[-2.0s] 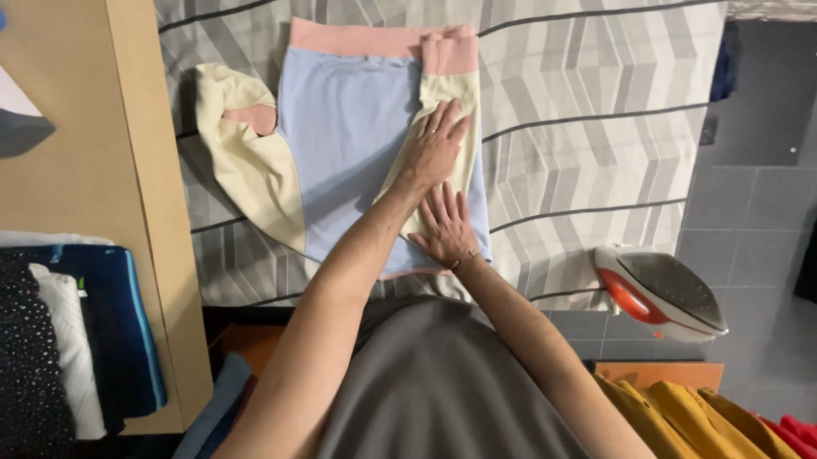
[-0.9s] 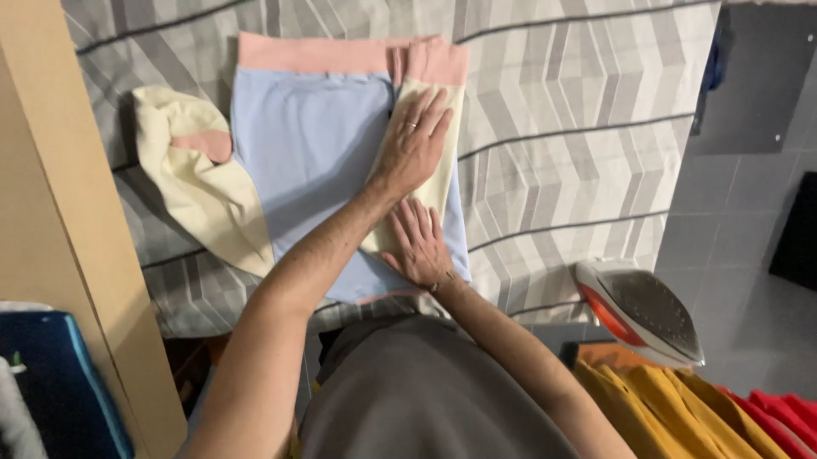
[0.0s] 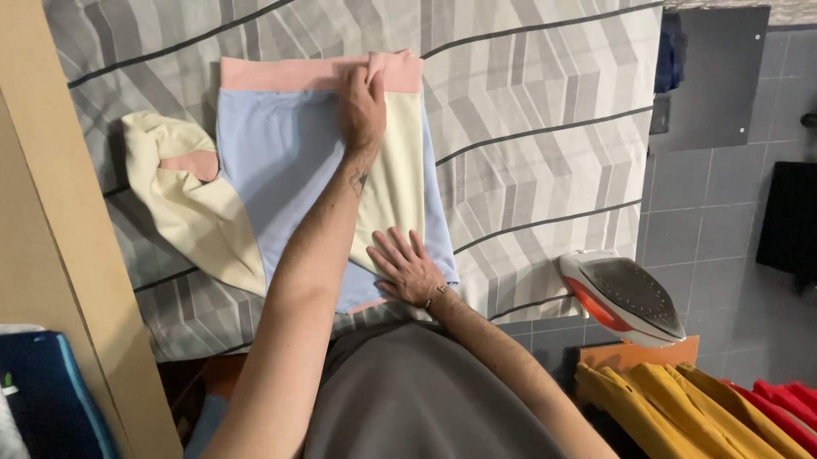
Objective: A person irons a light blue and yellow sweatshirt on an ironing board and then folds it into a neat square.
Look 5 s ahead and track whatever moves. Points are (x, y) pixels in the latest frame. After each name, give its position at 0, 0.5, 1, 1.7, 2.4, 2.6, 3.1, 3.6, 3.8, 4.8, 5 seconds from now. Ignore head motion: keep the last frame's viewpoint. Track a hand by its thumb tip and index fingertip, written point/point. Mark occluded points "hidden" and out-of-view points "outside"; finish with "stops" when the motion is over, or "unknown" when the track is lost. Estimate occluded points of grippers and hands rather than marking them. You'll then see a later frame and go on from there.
red and white steam iron: (620, 298) (620, 298) (620, 298) (620, 298) (620, 298) (620, 298) (629, 306) (447, 257) (407, 252) (407, 277) (405, 280)
left hand: (378, 74)/(375, 82) (373, 67)/(357, 66) (359, 124)/(351, 126) (346, 215)/(329, 205) (391, 262)/(381, 231) (405, 284)/(373, 237) (410, 318)/(415, 291) (409, 322)/(424, 299) (415, 337)/(428, 319) (330, 256)/(322, 247) (334, 244)/(322, 240)
right hand: (376, 285)/(367, 248) (370, 281)/(369, 245) (368, 258)/(370, 218) (371, 189)/(396, 136) (484, 293)/(479, 286) (578, 322)/(575, 327) (610, 319)/(640, 315) (437, 278)/(446, 230) (385, 279)/(382, 240) (378, 305)/(381, 274) (386, 309)/(387, 270)

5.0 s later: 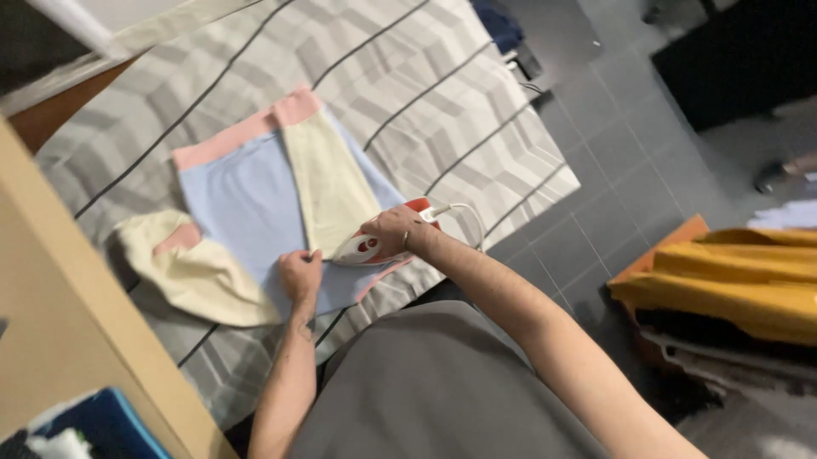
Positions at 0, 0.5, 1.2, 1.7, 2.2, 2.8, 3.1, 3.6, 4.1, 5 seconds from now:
red and white steam iron: (380, 238) (363, 240) (360, 249) (346, 205) (330, 163) (326, 161) (316, 150) (310, 137) (317, 142) (347, 200)
left hand: (318, 253)/(308, 256) (318, 255)/(308, 255) (310, 252)/(300, 247) (362, 252)/(343, 242) (358, 254)/(342, 246) (354, 251)/(339, 247) (354, 254)/(339, 247) (358, 257)/(343, 251) (360, 258)/(345, 254) (358, 275)/(354, 261)
right hand: (374, 261)/(360, 234) (355, 256)/(347, 224) (346, 258)/(351, 231) (331, 198)/(345, 189) (319, 152)/(333, 144) (323, 157)/(331, 139) (301, 141)/(311, 123) (293, 125)/(304, 107) (302, 127)/(311, 110) (334, 212)/(318, 187)

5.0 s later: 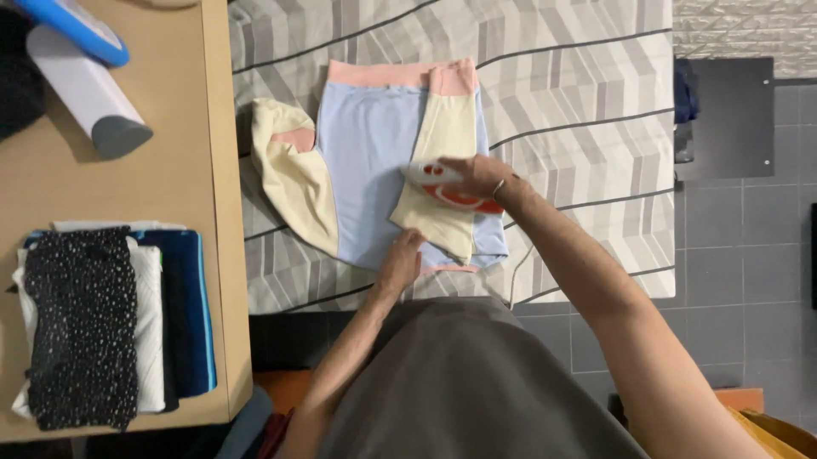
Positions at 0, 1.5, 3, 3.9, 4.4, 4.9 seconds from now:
red and white steam iron: (456, 185) (470, 234) (550, 235) (639, 220) (629, 240) (625, 247)
left hand: (421, 254)/(425, 241) (394, 224)/(390, 224) (426, 228)/(432, 221) (316, 210)/(304, 215) (338, 202)/(328, 193) (354, 204)/(340, 197)
right hand: (442, 191)/(439, 160) (465, 225)/(479, 207) (559, 248)/(567, 225) (614, 242)/(633, 226) (590, 252)/(616, 249) (572, 267)/(598, 275)

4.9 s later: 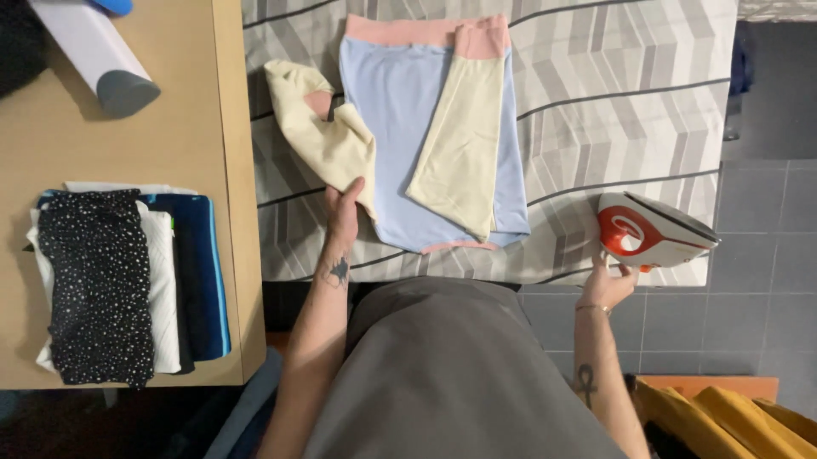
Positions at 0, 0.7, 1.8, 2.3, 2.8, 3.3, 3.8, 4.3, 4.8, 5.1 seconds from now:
light blue and yellow sweatshirt: (419, 138) (426, 126) (437, 106) (440, 108) (437, 119) (428, 118) (435, 125) (434, 122) (427, 114) (432, 110)
left hand: (365, 176)/(351, 167) (407, 211)/(395, 203) (370, 43)/(362, 27) (362, 63)/(352, 60) (419, 214)/(397, 185) (397, 220)/(399, 215) (434, 217)/(429, 182) (434, 217)/(438, 218) (422, 201)/(413, 209) (412, 199)/(400, 210)
right hand: (592, 251)/(619, 261) (390, 159)/(387, 143) (394, 191)/(402, 193) (450, 183)/(477, 159) (425, 115)/(429, 105) (559, 99)/(547, 83) (603, 147)/(595, 112) (627, 155)/(602, 132) (543, 25)/(543, 5) outside

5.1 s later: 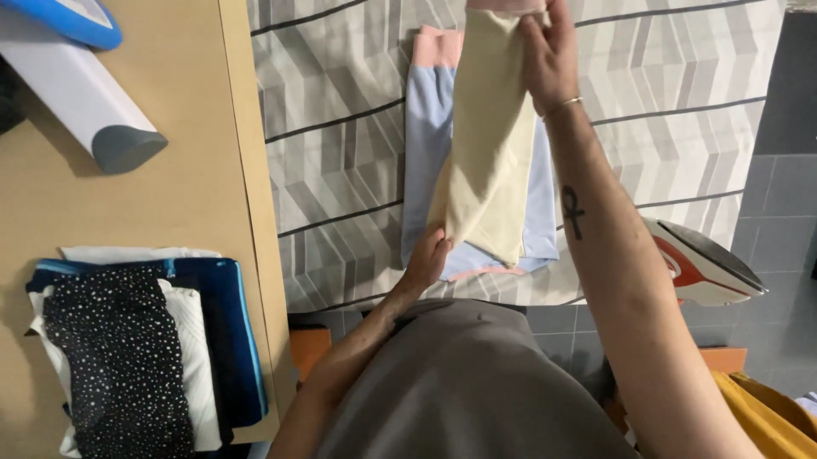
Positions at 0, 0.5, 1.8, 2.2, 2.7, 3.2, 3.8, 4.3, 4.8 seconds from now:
left hand: (450, 239)/(437, 252) (470, 224)/(467, 212) (431, 80)/(413, 81) (422, 69)/(395, 76) (450, 181)/(430, 186) (479, 248)/(457, 263) (467, 265)/(459, 274) (424, 67)/(433, 46) (446, 41)/(443, 34)
right hand: (524, 17)/outside (476, 67)/(475, 46) (478, 176)/(476, 151) (516, 190)/(514, 176) (519, 176)/(523, 173) (519, 164)/(521, 172) (530, 184)/(537, 160) (447, 211)/(473, 164) (443, 209)/(465, 166)

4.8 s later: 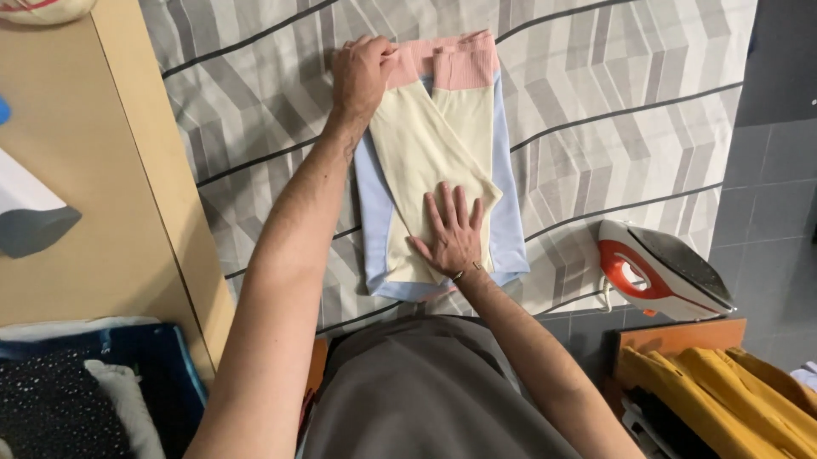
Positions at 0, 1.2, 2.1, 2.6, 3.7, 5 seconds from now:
red and white steam iron: (661, 272) (661, 272) (661, 272) (661, 272) (668, 264) (423, 182)
left hand: (397, 60)/(392, 53) (421, 118)/(408, 77) (417, 295)/(425, 269) (398, 323)/(401, 304) (395, 304)/(396, 292) (421, 306)/(416, 302)
right hand: (407, 240)/(427, 193) (411, 207)/(435, 159) (475, 341)/(481, 302) (533, 316)/(538, 310) (670, 279)/(688, 280) (407, 176)/(430, 164)

